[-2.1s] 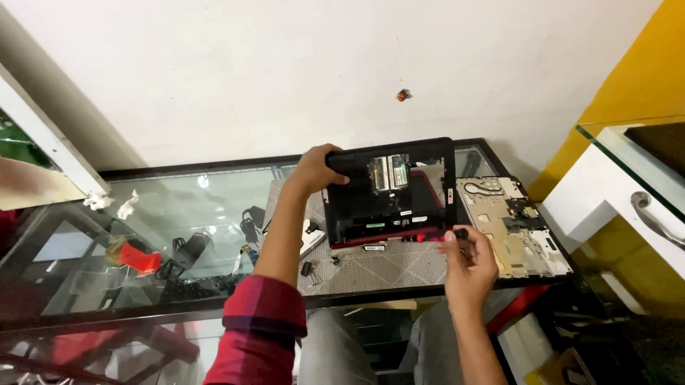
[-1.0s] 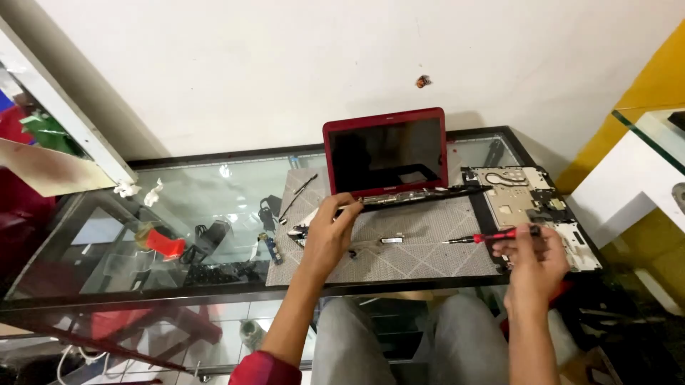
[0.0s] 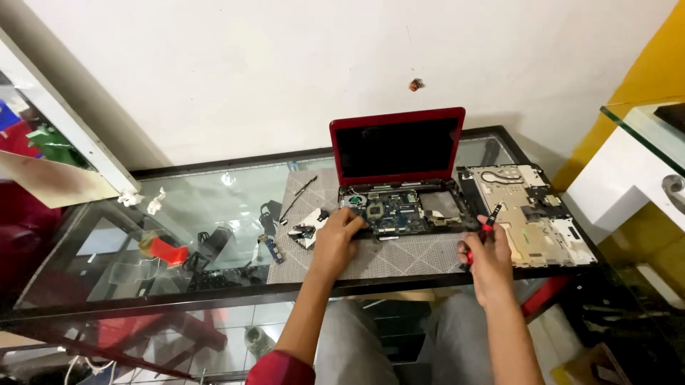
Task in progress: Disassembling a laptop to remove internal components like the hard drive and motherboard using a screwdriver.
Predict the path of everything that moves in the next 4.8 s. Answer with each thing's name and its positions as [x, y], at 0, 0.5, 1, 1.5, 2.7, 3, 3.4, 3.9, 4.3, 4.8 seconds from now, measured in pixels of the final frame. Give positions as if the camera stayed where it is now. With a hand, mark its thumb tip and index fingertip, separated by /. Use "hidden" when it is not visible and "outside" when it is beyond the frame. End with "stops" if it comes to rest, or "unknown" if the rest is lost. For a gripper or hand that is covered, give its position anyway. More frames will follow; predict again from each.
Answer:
red and black screwdriver: [483, 233] [485, 233] [486, 237] [471, 235] [422, 204] [424, 201] [426, 200] [434, 196] [429, 201] [437, 204]
small cable with white strip: [387, 237] [362, 243] [366, 276] [321, 233] hidden hidden [304, 256] stops
small black wired speakers: hidden [340, 249] [320, 261] [325, 255] stops
left hand: [355, 233]/[365, 229] [351, 254]/[339, 248] [330, 263]/[330, 263] [298, 239]/[296, 234] [347, 115]/[357, 113] [361, 144]/[362, 107] [377, 200]/[370, 181] [375, 199]/[369, 182] [399, 241]/[382, 214] [398, 240]/[384, 211]
right hand: [464, 238]/[478, 220] [462, 231]/[477, 223] [464, 234]/[478, 225] [452, 248]/[460, 235] [425, 215]/[421, 196] [429, 215]/[423, 197] [430, 213]/[426, 195] [439, 213]/[437, 197] [433, 210]/[432, 199] [454, 204]/[457, 191]

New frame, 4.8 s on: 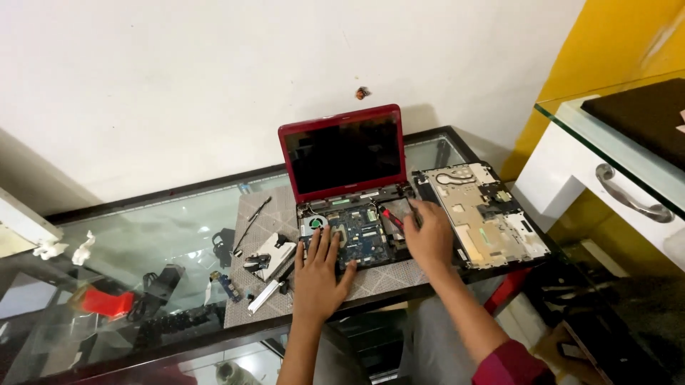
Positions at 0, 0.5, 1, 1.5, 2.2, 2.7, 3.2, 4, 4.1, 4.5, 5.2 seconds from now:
red and black screwdriver: [392, 217] [391, 224] [391, 224] [391, 224] [322, 203] [279, 226] stops
laptop keyboard top cover: [479, 215] [479, 215] [511, 219] [533, 202] [473, 193] [370, 223] [362, 225] stops
left hand: [356, 262]/[338, 232] [354, 263]/[335, 235] [354, 263]/[335, 234] [352, 258]/[341, 242] [321, 218]/[315, 207] [282, 234]/[277, 225] [358, 253]/[316, 223] [350, 247]/[332, 227] [345, 244]/[331, 230] [335, 247]/[319, 230] [310, 261]/[308, 229]
right hand: [409, 214]/[411, 200] [418, 302]/[441, 241] [528, 286]/[492, 246] [600, 202]/[581, 172] [562, 205]/[562, 182] [406, 180]/[406, 177] [399, 188]/[392, 173] [359, 242]/[353, 222] [380, 232]/[378, 210] [403, 227]/[402, 207] [407, 222]/[418, 197]

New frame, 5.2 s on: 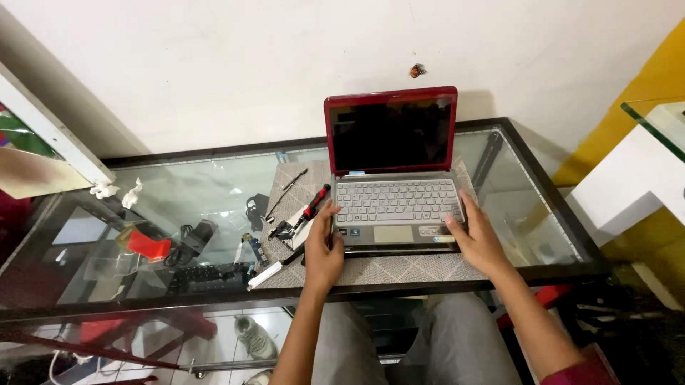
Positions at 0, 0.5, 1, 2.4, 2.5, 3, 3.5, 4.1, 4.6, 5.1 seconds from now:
laptop keyboard top cover: [397, 210] [395, 211] [391, 202] [521, 189] [520, 196] [512, 203] [521, 205] stops
hard drive in silver caddy: [293, 229] [293, 229] [293, 229] [293, 229] [293, 229] [293, 229] [306, 229] [321, 216] [431, 226] [462, 222]
left hand: [339, 241]/[342, 209] [348, 246]/[350, 222] [335, 226]/[329, 203] [315, 238]/[293, 213] [315, 236]/[299, 210] [277, 226]/[276, 224] [318, 240]/[300, 224] [329, 233]/[306, 193] [412, 198]/[422, 216] [443, 231]/[442, 220]
right hand: [446, 216]/[461, 191] [442, 222]/[448, 196] [444, 213]/[451, 174] [564, 204]/[571, 204] [559, 213]/[558, 213] [546, 231]/[562, 217] [473, 219]/[471, 203] [455, 219]/[457, 205] [427, 255]/[452, 197] [436, 235]/[455, 195]

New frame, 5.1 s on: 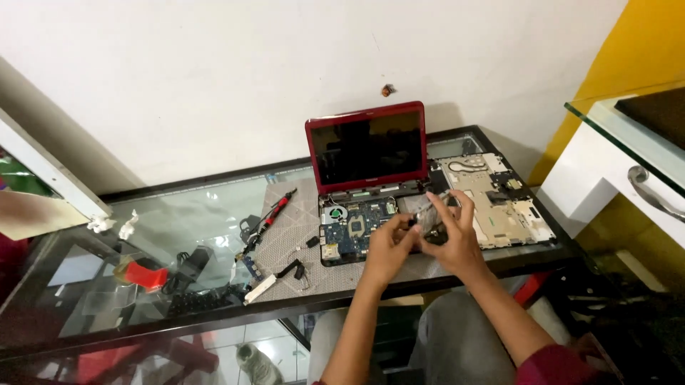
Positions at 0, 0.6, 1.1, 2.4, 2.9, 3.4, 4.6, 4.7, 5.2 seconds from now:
hard drive in silver caddy: [430, 215] [429, 202] [418, 211] [416, 212] [428, 206] [445, 167] [415, 209] stops
left hand: [420, 228]/[419, 219] [388, 207]/[382, 198] [372, 234]/[368, 218] stops
right hand: [415, 234]/[428, 195] [420, 220]/[430, 193] [405, 220]/[417, 210] [418, 244]/[413, 200] [424, 236]/[420, 192] [471, 147]/[432, 154] [416, 236]/[409, 194] stops

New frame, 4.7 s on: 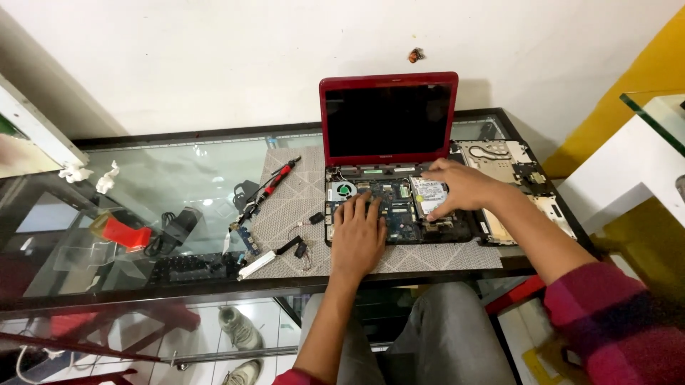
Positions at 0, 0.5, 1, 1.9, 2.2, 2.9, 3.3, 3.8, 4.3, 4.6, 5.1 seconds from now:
left hand: [381, 220]/[379, 201] [381, 220]/[378, 201] [410, 240]/[387, 204] [409, 222]/[398, 190] [434, 226]/[434, 178] [432, 218]/[427, 174] [428, 221]/[425, 180] [425, 221]/[424, 180] [393, 203]/[385, 182] [379, 204]/[377, 188] [374, 205]/[373, 188]
right hand: [429, 224]/[422, 178] [429, 225]/[426, 179] [433, 222]/[430, 176] [429, 222]/[429, 176] [443, 223]/[438, 177] [448, 219]/[440, 170] [449, 223]/[442, 179] [440, 223]/[436, 177] [442, 234]/[437, 183] [435, 230]/[431, 179] [443, 230]/[428, 179]

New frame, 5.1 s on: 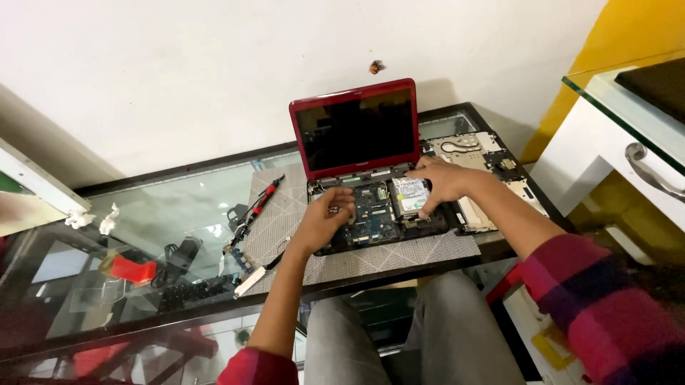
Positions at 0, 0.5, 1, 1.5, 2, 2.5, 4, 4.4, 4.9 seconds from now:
small cable with white strip: [252, 280] [252, 280] [252, 280] [260, 272] [304, 242] [374, 190] [375, 211] [376, 215] [404, 165]
left hand: [353, 208]/[351, 192] [351, 209]/[349, 192] [345, 214]/[344, 195] [271, 285]/[256, 273] [308, 233]/[319, 219] [369, 214]/[382, 209] [382, 217]/[376, 183] [352, 191]/[342, 172] [367, 186]/[351, 163]
right hand: [424, 223]/[406, 177] [417, 222]/[400, 178] [418, 223]/[403, 176] [417, 217]/[409, 171] [390, 209]/[378, 181] [376, 199]/[369, 172] [383, 215]/[374, 222] [386, 218]/[379, 226] [417, 166]/[416, 162]

